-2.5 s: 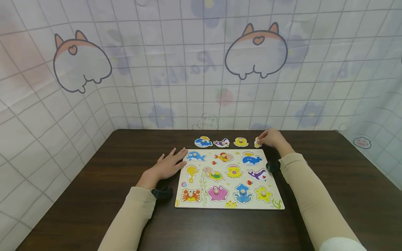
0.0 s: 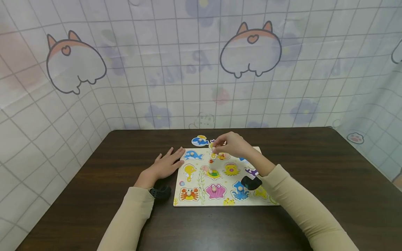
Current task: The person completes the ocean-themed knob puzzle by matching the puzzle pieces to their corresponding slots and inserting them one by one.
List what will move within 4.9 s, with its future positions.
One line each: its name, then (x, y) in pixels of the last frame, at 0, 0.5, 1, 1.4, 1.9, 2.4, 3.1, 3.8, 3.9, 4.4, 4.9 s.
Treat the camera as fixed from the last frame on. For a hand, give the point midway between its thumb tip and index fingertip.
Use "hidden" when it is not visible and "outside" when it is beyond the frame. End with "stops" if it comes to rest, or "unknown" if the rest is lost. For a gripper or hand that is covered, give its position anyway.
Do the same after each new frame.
yellow seahorse puzzle piece: (212, 147) (199, 163) (190, 171) stops
right hand: (212, 149) (197, 159) (191, 166) (188, 168) (188, 170) (188, 170) (190, 166) (205, 151) (207, 147) (223, 133) (235, 137)

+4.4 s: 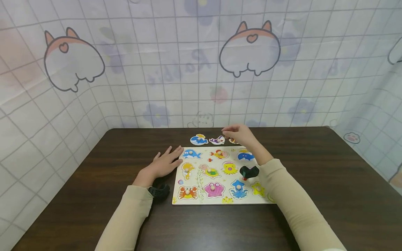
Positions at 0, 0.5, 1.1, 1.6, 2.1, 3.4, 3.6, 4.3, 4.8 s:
yellow octopus puzzle piece: (234, 140) (234, 140) (236, 140) (236, 138) (234, 139) (231, 154) (230, 158) (230, 166) (230, 167)
right hand: (222, 132) (234, 136) (234, 138) (234, 137) (232, 136) (228, 153) (229, 157) (227, 164) (227, 165)

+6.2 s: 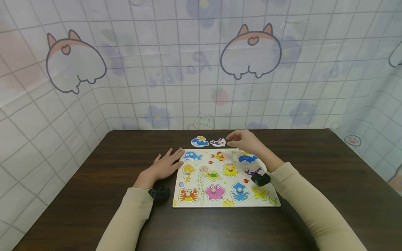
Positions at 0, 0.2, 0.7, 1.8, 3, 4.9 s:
purple dolphin puzzle piece: (218, 143) (218, 143) (218, 143) (217, 145) (231, 142) (253, 173)
right hand: (226, 142) (224, 139) (220, 139) (218, 144) (232, 143) (253, 174)

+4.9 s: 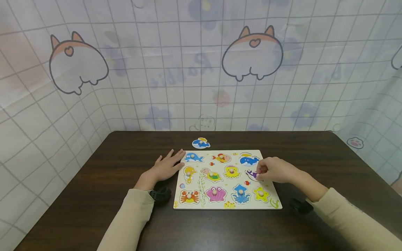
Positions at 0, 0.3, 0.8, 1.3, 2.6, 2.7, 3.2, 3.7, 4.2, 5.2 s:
right hand: (254, 176) (254, 177) (254, 176) (254, 176) (247, 151) (243, 147) (221, 140) (207, 141) (200, 142) (205, 144)

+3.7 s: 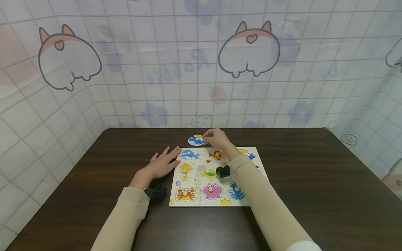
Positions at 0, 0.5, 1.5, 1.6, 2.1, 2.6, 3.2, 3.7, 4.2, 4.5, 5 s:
blue whale puzzle piece: (197, 141) (197, 141) (200, 142) (201, 142) (209, 138) (215, 139) (225, 143) (238, 148) (245, 154) stops
right hand: (203, 139) (196, 140) (201, 141) (202, 141) (208, 137) (214, 137) (224, 142) (237, 147) (242, 152) (243, 154) (242, 155)

